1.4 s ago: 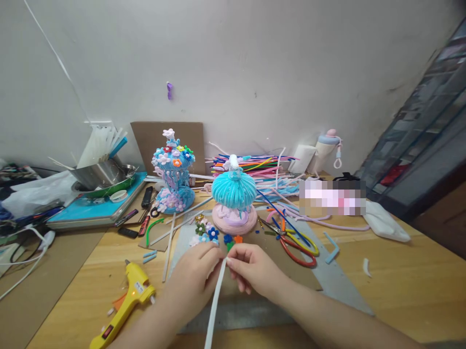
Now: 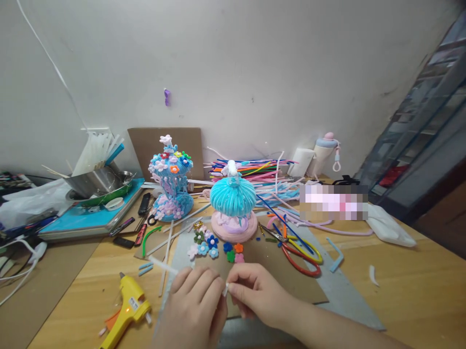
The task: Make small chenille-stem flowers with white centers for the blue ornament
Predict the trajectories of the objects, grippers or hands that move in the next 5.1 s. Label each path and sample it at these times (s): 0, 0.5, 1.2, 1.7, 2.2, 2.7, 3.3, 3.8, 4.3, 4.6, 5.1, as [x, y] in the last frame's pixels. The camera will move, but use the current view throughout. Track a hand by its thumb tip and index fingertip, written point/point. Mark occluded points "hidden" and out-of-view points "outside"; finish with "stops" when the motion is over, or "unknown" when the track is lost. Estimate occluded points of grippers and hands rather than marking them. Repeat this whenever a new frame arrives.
white chenille stem: [167, 269] [225, 291] [275, 267] [277, 259] [283, 253] [276, 260] [285, 258] [296, 260] [282, 255] [268, 241] [263, 239]
red and yellow handled scissors: [293, 250] [293, 250] [293, 250] [293, 250] [293, 250] [293, 250] [293, 250] [293, 250] [292, 248] [312, 246] [330, 253]
left hand: [219, 289]/[229, 288] [225, 297]/[223, 300] [239, 276]/[239, 269] [237, 277]/[245, 278] [260, 276]/[256, 274] [257, 284]/[251, 284] [257, 285]/[251, 289] [256, 285]/[254, 295] [252, 278]/[248, 282] [246, 268]/[242, 272] [245, 267]/[241, 269]
right hand: [225, 285]/[231, 294] [239, 301]/[243, 315] [235, 273]/[235, 284] [249, 274]/[249, 274] [260, 277]/[261, 277] [252, 282]/[256, 289] [253, 285]/[255, 288] [249, 285]/[255, 288] [298, 253]/[295, 249] [306, 245]/[310, 255] [340, 235]/[315, 257]

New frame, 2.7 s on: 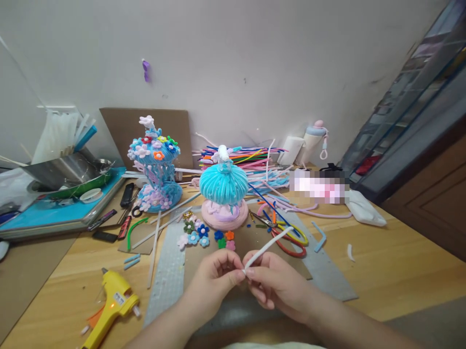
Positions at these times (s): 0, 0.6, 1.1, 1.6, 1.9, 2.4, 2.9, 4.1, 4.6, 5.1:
white chenille stem: [267, 246] [275, 244] [285, 245] [272, 241] [259, 229] [253, 226] [247, 222] [274, 225] [280, 221] [272, 218]
red and yellow handled scissors: [281, 234] [281, 234] [281, 234] [280, 234] [300, 231] [317, 237] hidden [298, 301] [298, 285] [293, 260]
left hand: [248, 272]/[242, 272] [249, 272]/[242, 276] [247, 272]/[245, 282] [243, 266]/[239, 270] [237, 257]/[233, 260] [236, 255]/[232, 258] [234, 252]/[229, 256] [265, 256]/[259, 261] [273, 248]/[266, 252] [274, 235]/[266, 240]
right hand: [244, 270]/[247, 276] [244, 273]/[246, 275] [241, 273]/[246, 275] [285, 238]/[283, 234] [295, 230]/[297, 239] [327, 220]/[303, 241] unknown

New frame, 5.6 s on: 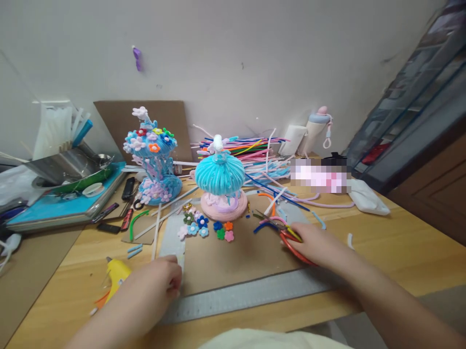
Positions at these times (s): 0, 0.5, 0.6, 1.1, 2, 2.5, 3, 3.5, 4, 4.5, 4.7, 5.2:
small white chenille flower center: hidden hidden hidden hidden hidden hidden hidden hidden hidden [177, 302] [197, 292] [218, 266]
red and yellow handled scissors: [287, 234] [284, 233] [284, 233] [284, 233] [284, 234] [285, 234] [283, 234] [283, 234] [283, 223] [279, 224] stops
left hand: [171, 291]/[176, 299] [159, 318]/[166, 320] [160, 316]/[166, 318] [165, 308]/[169, 311] [167, 311]/[171, 297] [166, 310]/[169, 299] [165, 312]/[168, 302] [167, 317]/[169, 300] [161, 313]/[172, 301] [172, 304]/[172, 310] [188, 299]/[194, 301] [210, 283]/[224, 273]
right hand: [283, 239]/[289, 239] [279, 235]/[285, 236] [279, 234]/[286, 236] [280, 235]/[286, 236] [279, 236]/[287, 237] [279, 235]/[284, 235] [278, 234]/[285, 237] [279, 236]/[287, 239] [281, 226]/[286, 230] unknown

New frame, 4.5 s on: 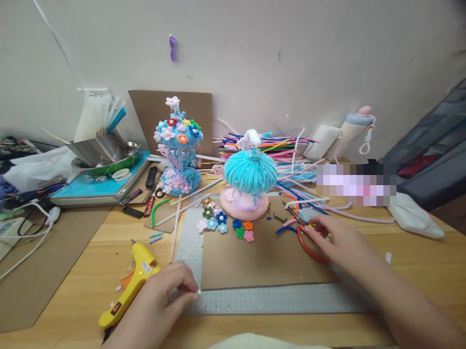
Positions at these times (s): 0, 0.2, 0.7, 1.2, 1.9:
small white chenille flower center: [199, 292] [226, 287] [248, 264] [250, 254] [251, 254]
left hand: [194, 292]/[194, 299] [215, 291]/[224, 296] [238, 279]/[257, 273] [243, 257]/[251, 256] [244, 261]/[250, 259]

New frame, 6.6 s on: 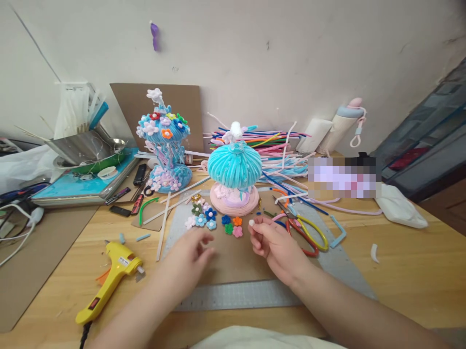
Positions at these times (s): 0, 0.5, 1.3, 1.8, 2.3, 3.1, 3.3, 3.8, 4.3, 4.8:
small white chenille flower center: [252, 223] [247, 227] [244, 235] [243, 236] [243, 237] [241, 234] stops
dark blue chenille flower: [226, 220] [228, 217] [237, 233] [237, 235] [238, 237] [238, 233] stops
left hand: [207, 243]/[210, 240] [230, 219]/[228, 219] [244, 240]/[239, 230] [240, 244]/[242, 230] [239, 245]/[243, 230] [241, 239]/[239, 230] [241, 240]/[240, 230] [242, 240]/[241, 232] [240, 237]/[238, 230] [239, 240]/[236, 231]
right hand: [251, 224]/[255, 227] [247, 228]/[251, 232] [249, 238]/[249, 240] [249, 236]/[244, 240] [248, 239]/[243, 244] [242, 231]/[239, 238] [241, 234]/[239, 240] [239, 237]/[240, 240] [243, 234]/[238, 239] [242, 235]/[243, 243]

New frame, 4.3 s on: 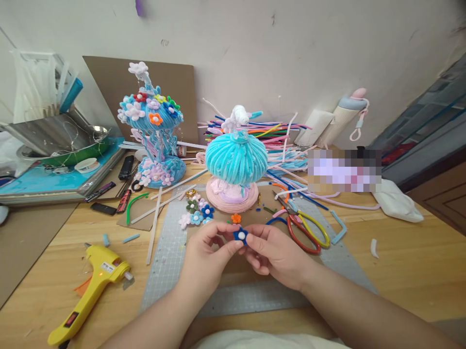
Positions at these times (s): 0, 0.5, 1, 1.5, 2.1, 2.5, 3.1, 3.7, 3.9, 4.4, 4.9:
dark blue chenille flower: [241, 237] [241, 237] [238, 233] [237, 237] [241, 234] [238, 235] [238, 235] [237, 238] [237, 237] [236, 239] [216, 216]
left hand: [242, 239]/[240, 231] [242, 243]/[238, 233] [243, 235]/[240, 234] [245, 240]/[241, 241] [239, 230]/[243, 237] [239, 234]/[238, 237] [246, 238]/[240, 237] [245, 242]/[243, 241] [242, 240]/[241, 239] [241, 242]/[245, 239] [219, 216]/[221, 218]
right hand: [247, 237]/[239, 242] [246, 238]/[245, 246] [244, 239]/[245, 246] [245, 243]/[243, 251] [246, 234]/[248, 239] [243, 245]/[240, 231] [245, 239]/[243, 243] [246, 244]/[245, 249] [243, 240]/[244, 245] [243, 237]/[238, 239] [253, 219]/[250, 219]

